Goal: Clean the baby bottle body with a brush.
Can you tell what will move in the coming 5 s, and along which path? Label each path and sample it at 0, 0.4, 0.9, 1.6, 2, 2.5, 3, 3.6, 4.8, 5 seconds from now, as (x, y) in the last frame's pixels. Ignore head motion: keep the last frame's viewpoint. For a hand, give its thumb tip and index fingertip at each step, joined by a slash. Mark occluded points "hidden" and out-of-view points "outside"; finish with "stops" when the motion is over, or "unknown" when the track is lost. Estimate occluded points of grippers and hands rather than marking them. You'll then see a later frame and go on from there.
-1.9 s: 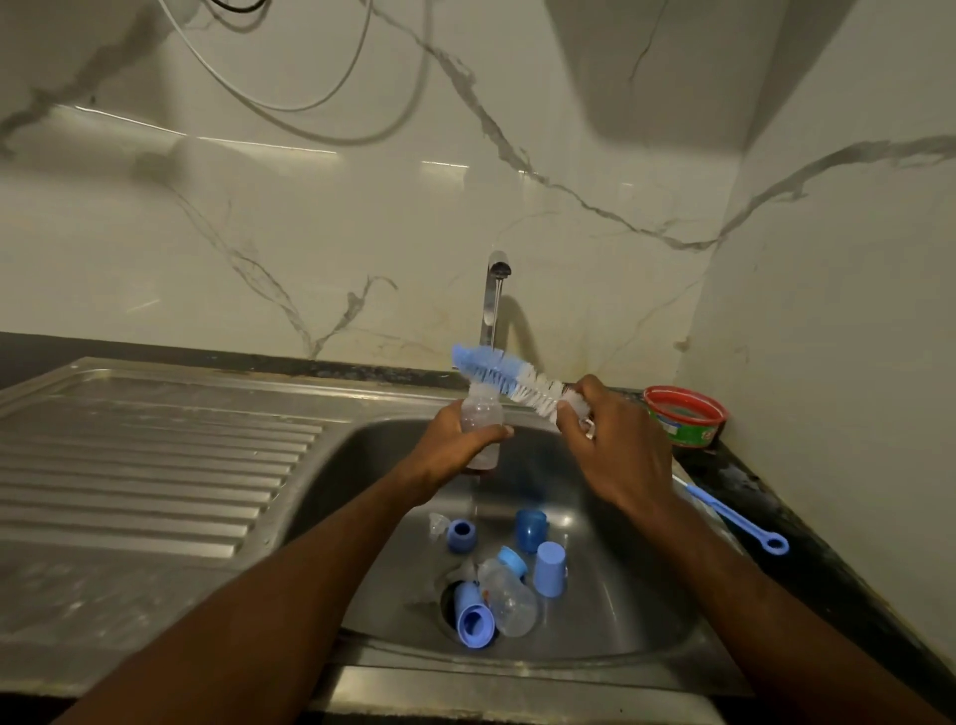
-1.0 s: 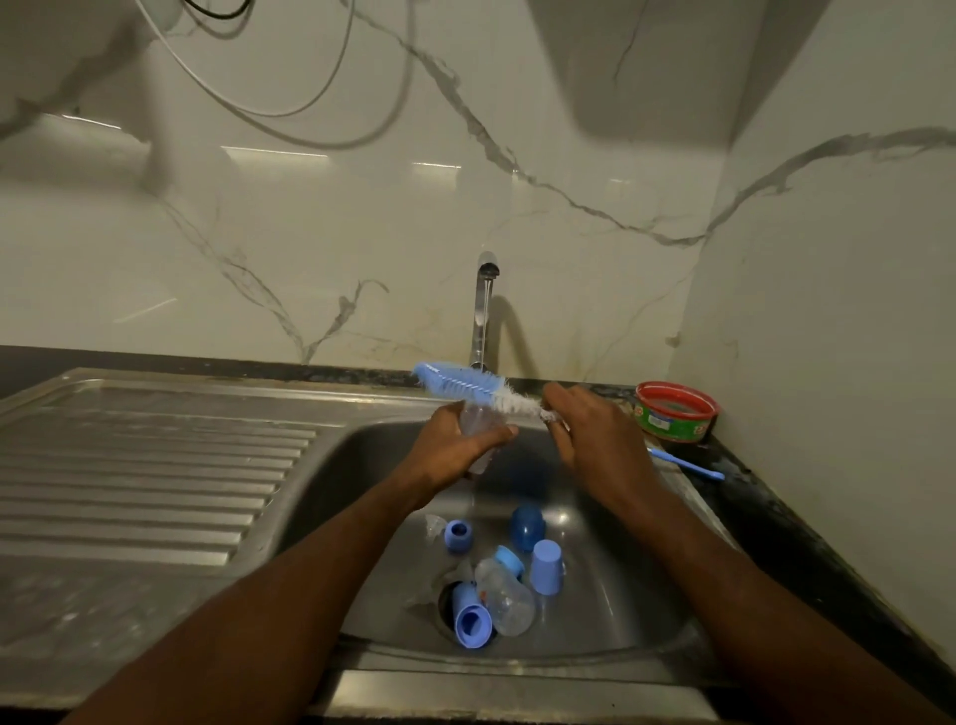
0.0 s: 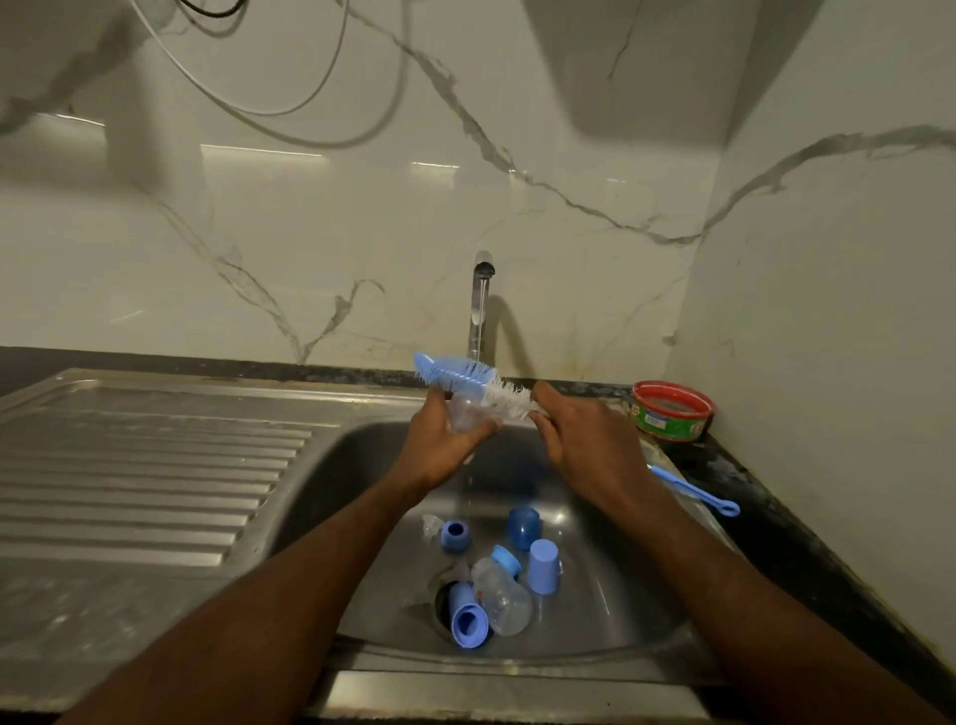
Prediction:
clear baby bottle body: (468, 417) (490, 423) (475, 424) (495, 429) (500, 437) (471, 415) (498, 429) (488, 433) (458, 439) (491, 451)
blue and white bottle brush: (521, 405) (510, 399) (512, 403) (513, 404) (541, 405) (553, 413) (514, 406) (519, 411) (528, 430) (513, 418)
left hand: (499, 420)/(473, 385) (512, 437)/(493, 400) (502, 421)/(478, 391) (515, 446)/(495, 402) (526, 453)/(516, 404) (485, 407)/(483, 400) (517, 431)/(520, 410) (506, 437)/(483, 420) (473, 433)/(445, 429) (505, 444)/(482, 436)
right hand: (532, 411)/(535, 400) (524, 412)/(524, 403) (532, 412)/(529, 402) (533, 411)/(530, 404) (547, 410)/(551, 400) (555, 416)/(561, 409) (528, 417)/(529, 404) (534, 419)/(535, 411) (545, 436)/(546, 434) (527, 429)/(527, 416)

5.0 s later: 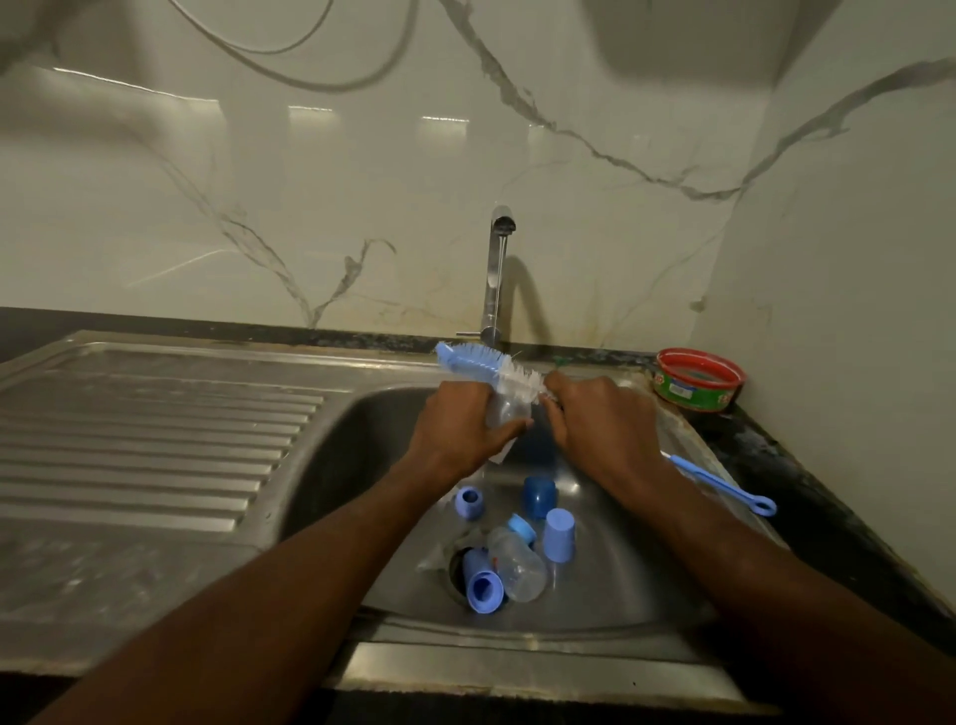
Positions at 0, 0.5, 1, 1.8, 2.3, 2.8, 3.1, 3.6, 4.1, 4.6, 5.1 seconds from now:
clear baby bottle body: (508, 420) (501, 416) (491, 383) (520, 412) (506, 415) (496, 381) (520, 409) (490, 405) (475, 453) (464, 387) (490, 379)
blue and white bottle brush: (532, 387) (532, 385) (564, 374) (530, 367) (528, 378) (568, 367) (535, 363) (566, 363) (587, 390) (587, 387) (562, 396)
left hand: (523, 413)/(499, 405) (521, 412)/(495, 401) (506, 395)/(495, 355) (532, 401)/(519, 386) (520, 398)/(505, 384) (504, 382)/(491, 351) (530, 393)/(525, 385) (508, 406)/(494, 379) (470, 447)/(498, 421) (482, 399)/(468, 361) (497, 403)/(497, 348)
right hand: (547, 399)/(547, 385) (548, 403)/(550, 385) (568, 377)/(575, 377) (543, 380)/(550, 373) (546, 384)/(549, 381) (573, 372)/(583, 366) (544, 373)/(553, 375) (578, 367)/(588, 361) (601, 394)/(609, 379) (596, 382)/(611, 370) (572, 391)/(576, 385)

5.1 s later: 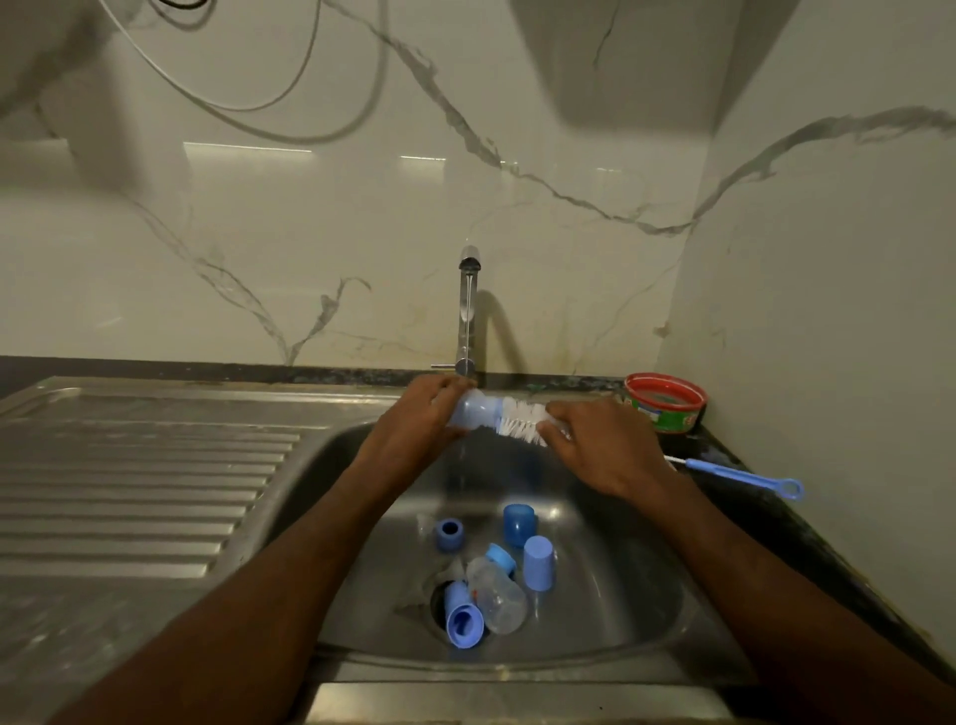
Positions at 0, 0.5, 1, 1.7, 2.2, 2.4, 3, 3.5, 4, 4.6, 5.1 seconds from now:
clear baby bottle body: (463, 410) (474, 426) (465, 419) (478, 421) (482, 421) (458, 401) (460, 406) (455, 408) (480, 448) (458, 438) (464, 433)
blue and white bottle brush: (532, 423) (531, 433) (521, 422) (523, 429) (527, 423) (541, 409) (542, 416) (532, 422) (524, 452) (502, 442) (523, 432)
left hand: (471, 432)/(468, 379) (479, 450)/(480, 398) (470, 442)/(458, 389) (473, 448)/(479, 389) (478, 450)/(476, 392) (463, 431)/(454, 373) (463, 434)/(459, 377) (459, 429)/(458, 375) (480, 464)/(493, 411) (477, 460)/(469, 391) (478, 442)/(474, 395)
right hand: (540, 419)/(545, 413) (536, 433)/(541, 423) (533, 414)/(535, 407) (532, 424)/(533, 410) (541, 421)/(543, 415) (557, 405)/(560, 403) (553, 413)/(557, 412) (544, 420)/(545, 413) (534, 443)/(537, 441) (511, 440)/(514, 438) (532, 432)/(541, 430)

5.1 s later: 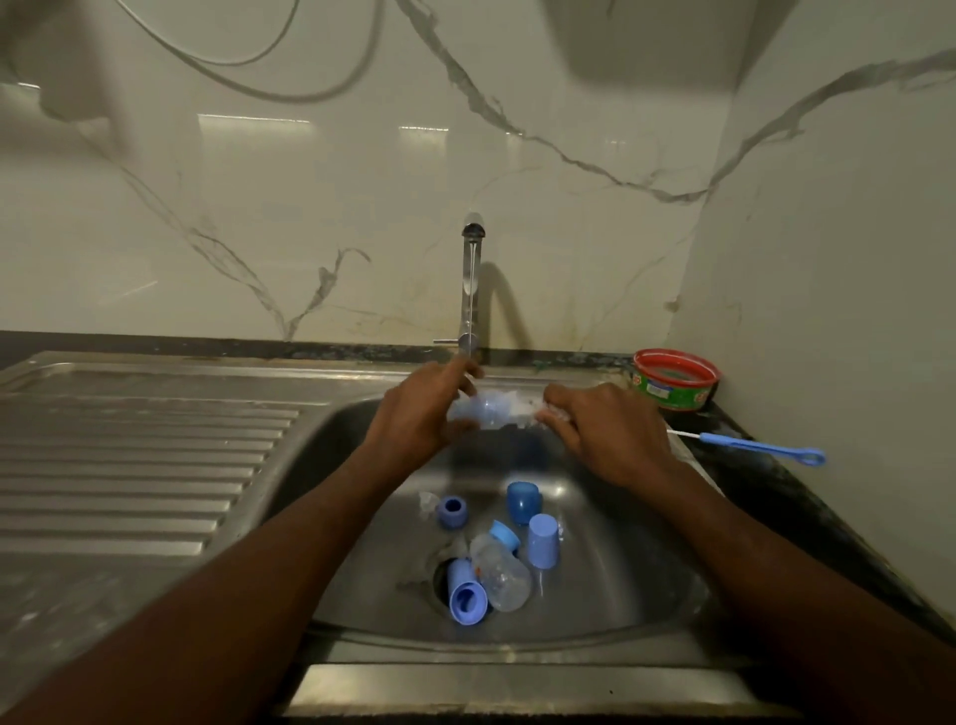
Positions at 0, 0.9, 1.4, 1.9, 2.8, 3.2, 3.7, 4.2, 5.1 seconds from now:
clear baby bottle body: (468, 410) (473, 410) (474, 424) (457, 422) (482, 429) (479, 427) (464, 438) (473, 424) (463, 421)
blue and white bottle brush: (529, 408) (518, 400) (515, 412) (501, 422) (532, 438) (524, 426) (504, 433) (520, 424) (545, 418)
left hand: (483, 419)/(479, 370) (496, 447)/(477, 369) (494, 463)/(481, 374) (484, 451)/(465, 363) (490, 448)/(493, 399) (490, 444)/(492, 401) (485, 462)/(473, 386) (483, 433)/(490, 381) (463, 437)/(469, 388)
right hand: (539, 408)/(547, 407) (527, 403)/(533, 389) (524, 414)/(530, 401) (509, 421)/(513, 413) (535, 431)/(541, 433) (518, 421)/(532, 423) (505, 431)/(510, 415) (527, 418)/(524, 397) (550, 414)/(554, 397)

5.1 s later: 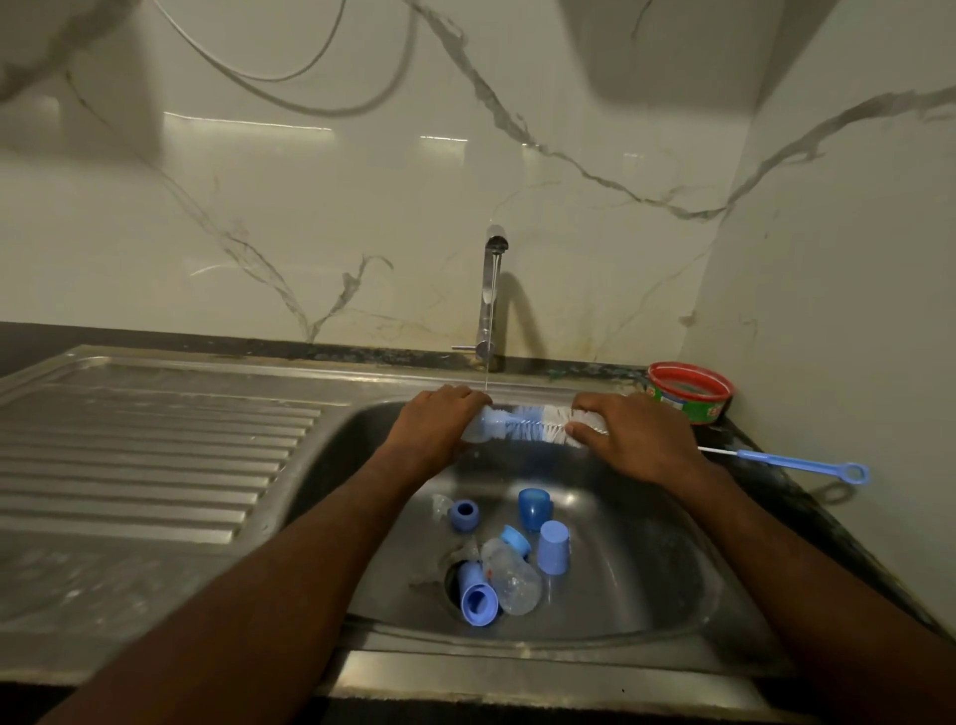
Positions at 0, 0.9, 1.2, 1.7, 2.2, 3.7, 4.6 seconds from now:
clear baby bottle body: (480, 426) (461, 458) (476, 432) (478, 425) (481, 427) (491, 389) (499, 430)
blue and white bottle brush: (560, 426) (573, 445) (560, 457) (557, 470) (554, 479) (552, 482) (551, 488)
left hand: (479, 442)/(486, 394) (445, 453)/(463, 419) (485, 451)/(469, 426) (486, 431)/(465, 404) (493, 421)/(472, 398) (506, 410)/(484, 368) (494, 447)/(501, 391)
right hand: (566, 422)/(569, 406) (577, 436)/(581, 422) (570, 444)/(578, 439) (558, 460)/(569, 443) (551, 472)/(562, 457) (553, 477)/(564, 464) (551, 483)/(562, 468)

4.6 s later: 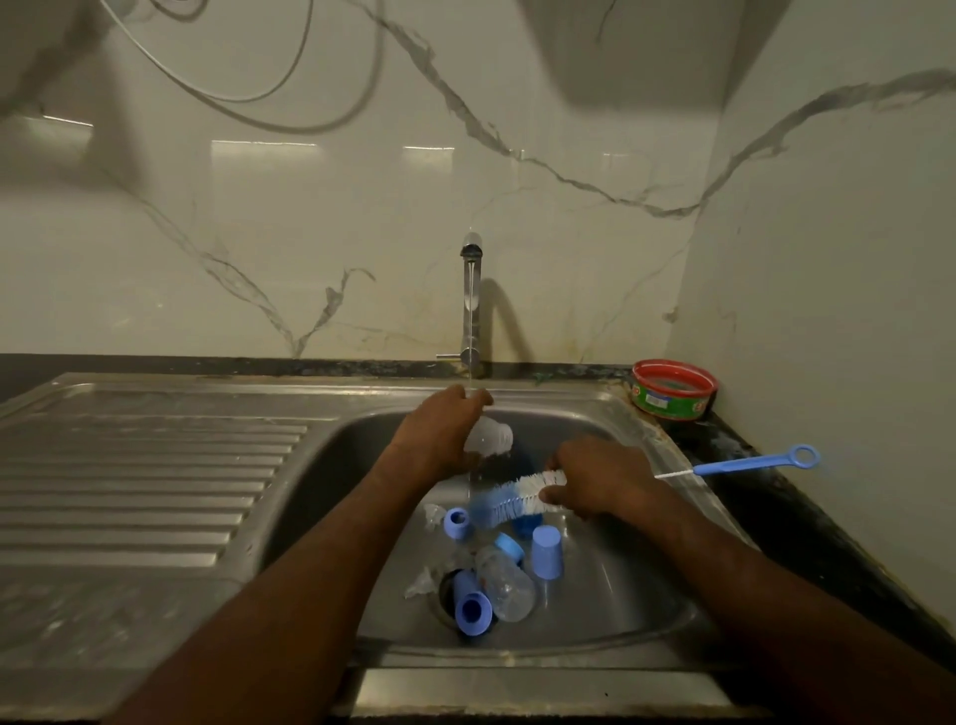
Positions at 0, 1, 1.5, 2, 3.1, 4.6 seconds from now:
clear baby bottle body: (485, 437) (468, 416) (470, 397) (472, 399) (478, 439) (428, 418)
left hand: (481, 454)/(485, 398) (476, 428)/(453, 404) (481, 414)/(452, 390) (479, 413)/(451, 392) (487, 459)/(476, 404) (444, 425)/(417, 380)
right hand: (539, 487)/(550, 471) (537, 494)/(547, 483) (538, 493)/(549, 482) (534, 492)/(549, 482) (534, 498)/(550, 486) (540, 461)/(554, 444)

